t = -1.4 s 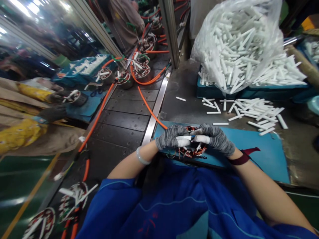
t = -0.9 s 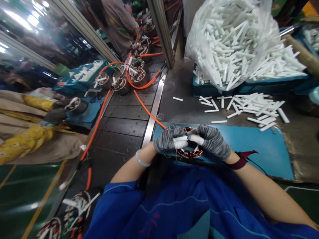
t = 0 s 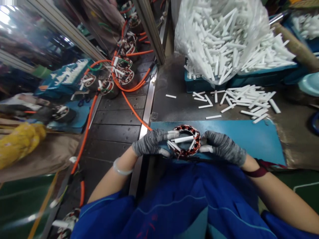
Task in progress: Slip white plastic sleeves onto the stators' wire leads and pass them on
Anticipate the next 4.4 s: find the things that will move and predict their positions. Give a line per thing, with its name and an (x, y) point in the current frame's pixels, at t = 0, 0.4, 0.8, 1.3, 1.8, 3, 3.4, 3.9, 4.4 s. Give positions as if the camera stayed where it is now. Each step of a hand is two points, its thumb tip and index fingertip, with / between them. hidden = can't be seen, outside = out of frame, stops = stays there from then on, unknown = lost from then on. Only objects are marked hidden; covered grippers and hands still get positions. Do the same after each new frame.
copper-wound stator with orange cable: (186, 141) (184, 136) (183, 135) (183, 132) (183, 131) (183, 128) (184, 129) (184, 129) (147, 141)
white plastic sleeve: (213, 117) (213, 117) (214, 139) (199, 135) (196, 132) (201, 122) (202, 122) (201, 122) (153, 123)
white plastic sleeve: (205, 106) (205, 106) (205, 106) (205, 106) (205, 106) (217, 139) (198, 141) (202, 140) (164, 137)
left hand: (171, 153)/(179, 135) (190, 153)/(179, 135) (178, 149)/(180, 142) (176, 145)/(184, 137) (181, 147)/(187, 137) (190, 145)/(191, 137) (189, 144)/(191, 137) (188, 149)/(188, 138) (155, 153)/(153, 139)
right hand: (199, 148)/(200, 144) (209, 117)/(208, 117) (215, 140)/(212, 136) (202, 134)/(201, 140) (204, 130)/(198, 129) (211, 141)/(212, 138) (198, 141)/(195, 141) (232, 131)/(225, 128) (220, 140)/(218, 136)

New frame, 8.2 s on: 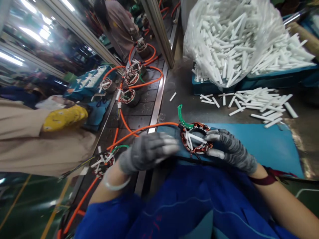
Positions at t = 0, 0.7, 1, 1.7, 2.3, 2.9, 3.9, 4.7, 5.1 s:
copper-wound stator with orange cable: (196, 139) (198, 138) (198, 138) (199, 138) (194, 133) (192, 131) stops
white plastic sleeve: (216, 102) (216, 102) (216, 102) (216, 102) (216, 102) (221, 119) (213, 128) (212, 130) (214, 131)
right hand: (206, 150)/(204, 141) (202, 143)/(200, 138) (200, 140)/(200, 137) (213, 139)/(213, 135) (207, 135)/(211, 133) (225, 123)/(228, 117) (208, 132)/(208, 131) (210, 129)/(215, 141) unknown

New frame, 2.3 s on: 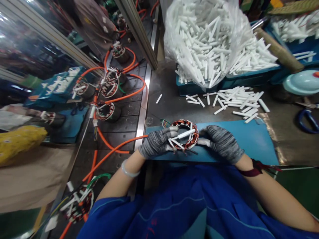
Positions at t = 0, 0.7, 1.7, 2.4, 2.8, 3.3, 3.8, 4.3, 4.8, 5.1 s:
white plastic sleeve: (201, 102) (208, 120) (201, 129) (200, 133) (202, 133) (204, 133) stops
white plastic sleeve: hidden hidden hidden hidden hidden (220, 125) (208, 151) (208, 147) (206, 143) (206, 143)
left hand: (179, 150)/(179, 135) (177, 149)/(180, 136) (182, 148)/(188, 136) (184, 145)/(190, 134) unknown
right hand: (196, 136)/(200, 133) (212, 123)/(214, 117) (197, 134)/(197, 132) (198, 131)/(204, 142) unknown

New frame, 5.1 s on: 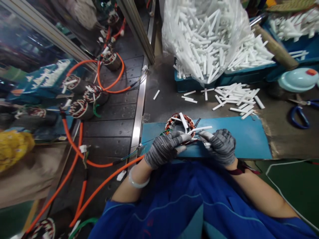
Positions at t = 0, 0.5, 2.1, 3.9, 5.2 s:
copper-wound stator with orange cable: (180, 129) (179, 130) (146, 112) (149, 84) (149, 84)
copper-wound stator with orange cable: (95, 95) (95, 95) (95, 95) hidden (148, 144)
white plastic sleeve: (204, 128) (203, 128) (154, 94) (157, 69) (157, 69)
white plastic sleeve: (203, 138) (207, 138) (208, 146) (209, 147) (215, 135)
left hand: (184, 146)/(189, 136) (185, 146)/(190, 136) (151, 109)/(145, 105) unknown
right hand: (201, 138)/(199, 132) (206, 136)/(207, 141) (206, 144)/(206, 143) (211, 147)/(206, 143) (211, 135)/(211, 123)

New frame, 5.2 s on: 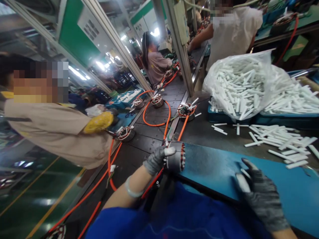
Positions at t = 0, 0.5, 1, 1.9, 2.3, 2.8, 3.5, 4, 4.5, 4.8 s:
copper-wound stator with orange cable: (174, 157) (213, 155) (212, 156) (217, 169) (213, 168) (211, 168) (212, 168) (206, 158) stops
white plastic sleeve: (245, 173) (240, 152) (243, 154) (243, 154) (243, 154) (243, 154) (243, 154) (243, 154) (230, 162) (220, 160)
left hand: (176, 151)/(182, 149) (194, 136)/(198, 122) (195, 144)/(197, 137) (218, 167)/(219, 161) (208, 169)/(208, 168) (208, 167)/(206, 165) (195, 177)/(205, 163) (212, 179)/(211, 151) (197, 173)/(207, 171) (201, 169)/(208, 164)
right hand: (239, 171)/(241, 158) (243, 157)/(238, 149) (214, 171)/(207, 164) (227, 171)/(226, 164) (217, 168)/(213, 164) (212, 166)/(210, 166) (226, 182)/(227, 180) (243, 159)/(243, 155) (234, 167)/(227, 163) (224, 158)/(227, 172)

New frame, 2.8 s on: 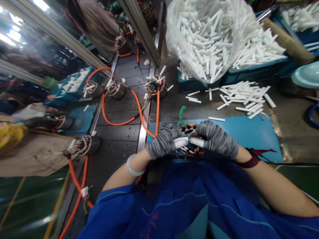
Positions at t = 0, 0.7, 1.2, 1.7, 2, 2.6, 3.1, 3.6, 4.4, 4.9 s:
copper-wound stator with orange cable: (190, 141) (191, 140) (184, 133) (184, 132) (184, 133) (184, 132) stops
white plastic sleeve: (216, 119) (216, 119) (216, 119) (205, 131) (196, 131) (197, 123) (202, 122) stops
white plastic sleeve: (195, 101) (195, 101) (195, 101) (195, 101) (195, 101) (195, 101) (195, 103) (212, 138) (198, 143) (195, 142)
left hand: (187, 141)/(186, 139) (177, 153)/(184, 138) (193, 150)/(187, 125) (178, 149)/(187, 145) (182, 144)/(188, 137) (186, 144)/(188, 133) (188, 147)/(192, 139) (187, 145)/(191, 139) stops
right hand: (190, 139)/(188, 139) (204, 150)/(205, 147) (216, 123)/(216, 119) (210, 134)/(203, 132) (200, 129)/(204, 140) (200, 124)/(196, 121) (200, 109)/(200, 107) (218, 140)/(215, 137) (198, 138)/(194, 154) (196, 137)/(199, 158)

